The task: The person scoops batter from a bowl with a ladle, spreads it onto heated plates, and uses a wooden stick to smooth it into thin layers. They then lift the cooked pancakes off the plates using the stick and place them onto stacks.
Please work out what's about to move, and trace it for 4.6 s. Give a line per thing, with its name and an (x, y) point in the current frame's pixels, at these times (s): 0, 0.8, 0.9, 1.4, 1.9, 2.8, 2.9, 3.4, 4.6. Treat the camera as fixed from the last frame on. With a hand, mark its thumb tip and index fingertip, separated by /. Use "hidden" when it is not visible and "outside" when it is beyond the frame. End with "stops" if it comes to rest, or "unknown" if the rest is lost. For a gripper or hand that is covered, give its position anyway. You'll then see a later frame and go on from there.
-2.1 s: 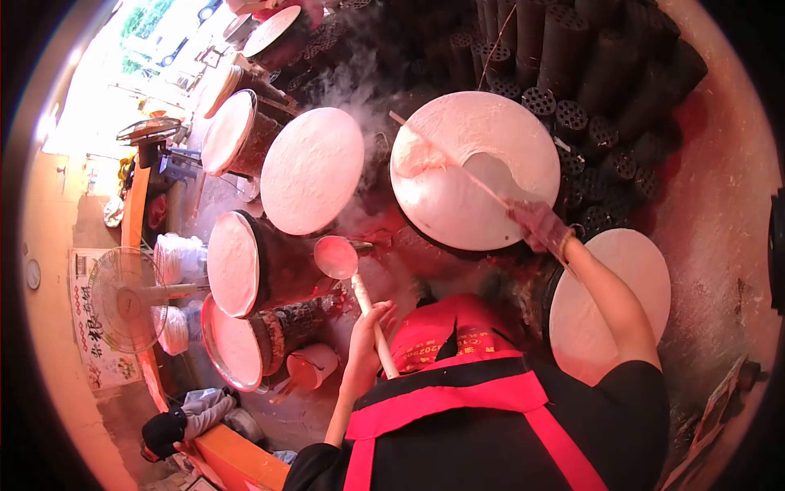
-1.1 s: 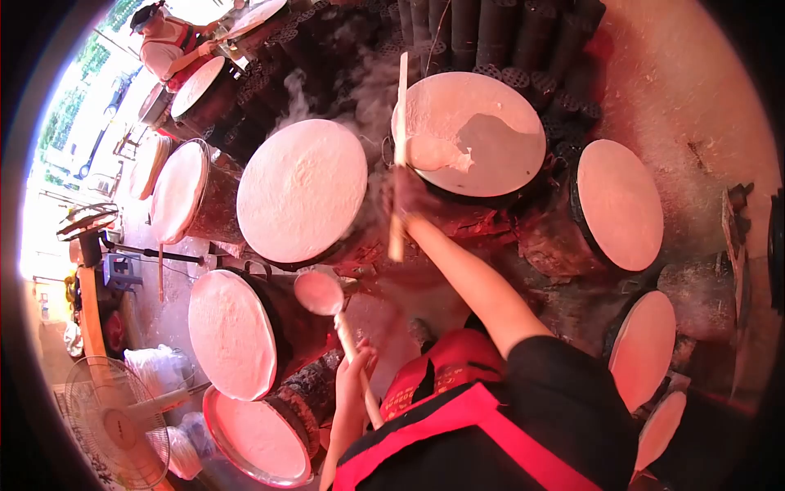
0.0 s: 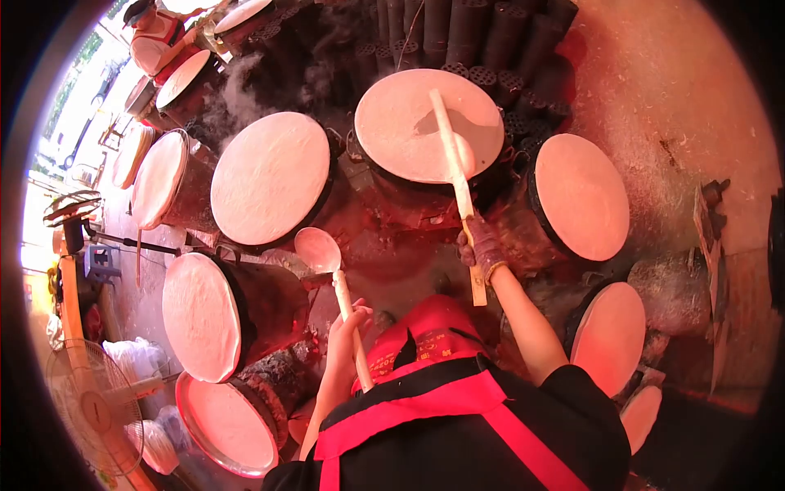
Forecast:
ladle with wooden handle: (340, 290) (411, 228) (415, 223) (404, 221) (394, 232) (395, 164) (396, 174) (368, 307) (264, 436)
flat wooden spreading stick: (460, 194) (505, 161) (503, 147) (450, 157) (472, 156) (499, 151) (490, 161) (423, 228) hidden
thin round pancake: (200, 317) (200, 317) (200, 317) (200, 317) (200, 317) (200, 317) (200, 317) (200, 317) (150, 269)
left hand: (361, 311)/(366, 309) (434, 251)/(436, 250) (438, 246)/(439, 246) (415, 238)/(416, 241) (407, 249)/(404, 253) (399, 170)/(407, 175) (399, 180)/(406, 185) (372, 307)/(376, 306) (264, 433)/(269, 435)
right hand: (471, 216)/(466, 220) (524, 185)/(517, 178) (511, 163)/(506, 157) (457, 168)/(456, 155) (470, 162)/(470, 151) (500, 174)/(498, 162) (492, 189)/(491, 175) (480, 261)/(478, 241) (119, 252)/(124, 252)

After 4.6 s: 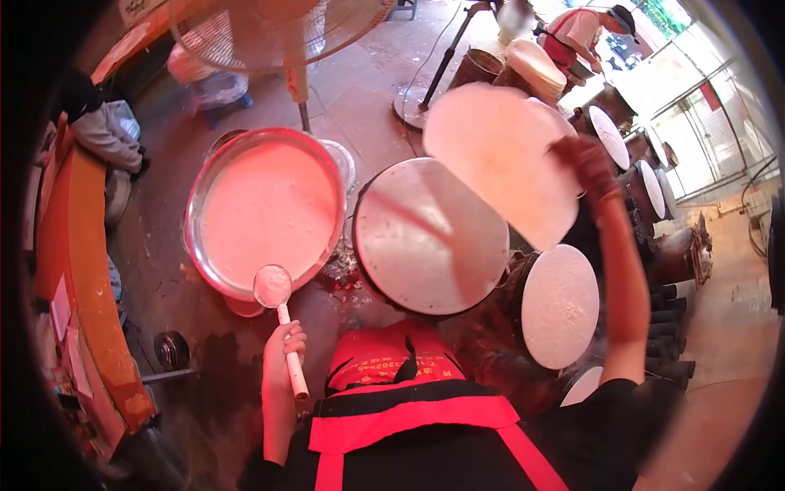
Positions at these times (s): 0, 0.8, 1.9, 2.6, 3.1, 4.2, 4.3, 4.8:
ladle with wooden handle: (285, 319) (402, 285) (248, 229) (86, 131) (213, 190) (480, 209) (453, 196) (296, 281)
flat wooden spreading stick: hidden (593, 186) (257, 221) (211, 136) (336, 219) (476, 289) (465, 274) (443, 261)
thin round pancake: (503, 160) (551, 145) stops
left hand: (291, 321)/(289, 328) (395, 294)/(406, 284) (254, 231)/(252, 232) (81, 143)/(97, 143) (212, 190)/(214, 198) (484, 226)/(474, 232) (456, 221)/(449, 233) (311, 310)/(306, 311)
right hand: (559, 146)/(554, 153) (586, 180)/(580, 190) (284, 274)/(282, 249) (279, 252)/(268, 223) (363, 326)/(368, 302) (458, 314)/(476, 300) (453, 299)/(470, 286) (429, 269)/(442, 260)

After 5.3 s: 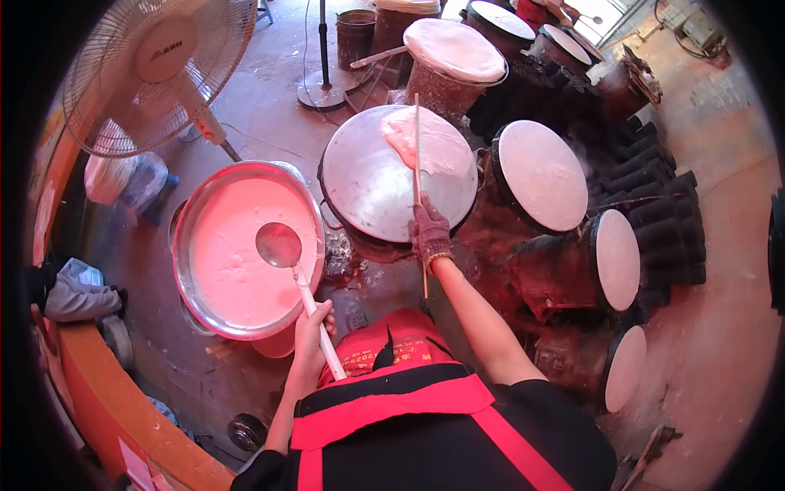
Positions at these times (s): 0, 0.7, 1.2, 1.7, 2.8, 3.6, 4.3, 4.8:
ladle with wooden handle: (300, 287) (343, 290) (359, 311) (369, 332) (266, 365) (297, 354) (370, 320) (411, 298)
flat wooden spreading stick: (418, 194) (428, 188) (423, 183) (431, 173) (319, 204) (367, 251) (466, 216) (457, 239)
left hand: (328, 303)/(326, 309) (376, 298)/(370, 289) (387, 306)/(381, 299) (398, 330)/(395, 328) (292, 372)/(289, 363) (323, 365)/(318, 353) (396, 330)/(394, 332) (419, 311)/(424, 312)
right hand: (418, 208)/(421, 197) (451, 207)/(443, 199) (461, 198)/(449, 191) (483, 176)/(471, 176) (322, 216)/(313, 230) (375, 269)/(373, 274) (473, 237)/(467, 241) (468, 245)/(468, 233)

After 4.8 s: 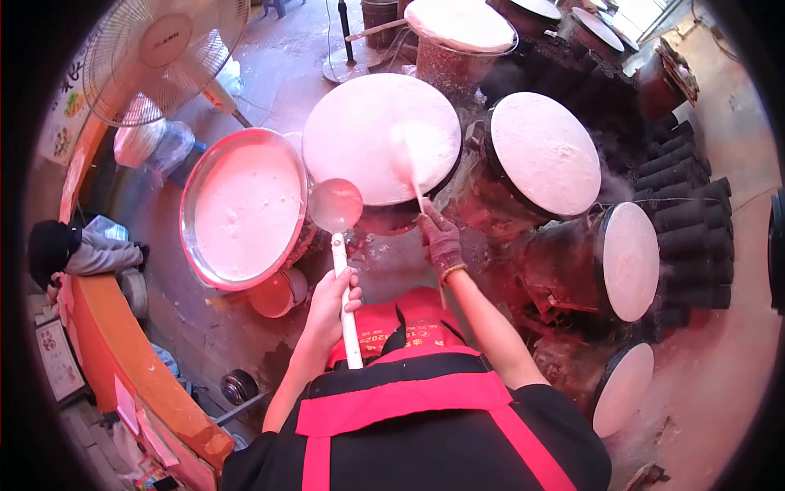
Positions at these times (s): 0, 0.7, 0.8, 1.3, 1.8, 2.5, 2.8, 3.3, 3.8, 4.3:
ladle with wooden handle: (340, 255) (378, 212) (360, 202) (307, 234) (473, 331) (562, 473) (579, 479) outside outside outside
flat wooden spreading stick: (421, 206) (411, 212) (407, 210) (443, 265) (517, 394) (546, 480) (535, 470) outside outside outside
thin round pancake: hidden hidden hidden (542, 479) (542, 479) outside outside outside outside outside
left hand: (347, 270)/(354, 273) (387, 211)/(384, 216) (369, 204)/(369, 211) (314, 256)/(311, 257) (449, 352)/(446, 348) (561, 471)/(552, 477) (579, 479)/(571, 482) outside outside outside
right hand: (432, 213)/(435, 201) (430, 240)/(426, 230) (430, 241)/(425, 229) (431, 307)/(445, 292) (471, 411)/(463, 410) outside (499, 490)/outside outside outside outside

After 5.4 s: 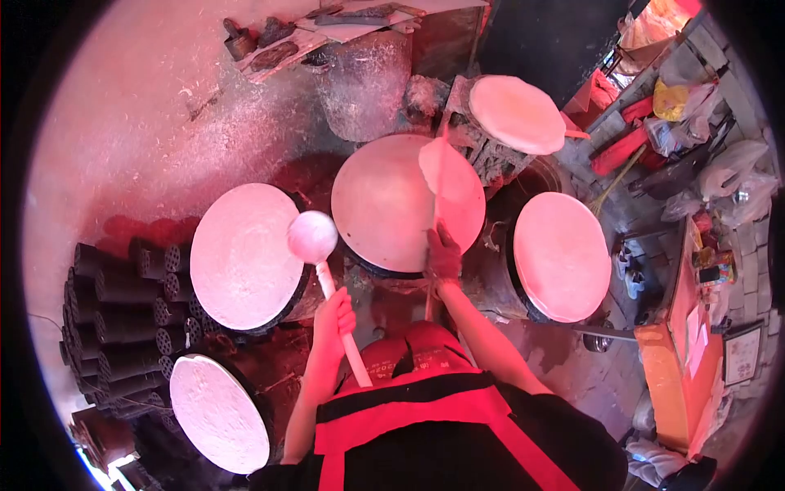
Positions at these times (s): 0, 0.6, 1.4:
ladle with wooden handle: (328, 285) (345, 327) (396, 358)
flat wooden spreading stick: (438, 215) (438, 217) (490, 199)
left hand: (342, 290)/(343, 299) (367, 322)/(369, 325) (412, 344)/(402, 336)
right hand: (431, 233)/(439, 223) (452, 239)/(451, 226) (478, 195)/(469, 196)

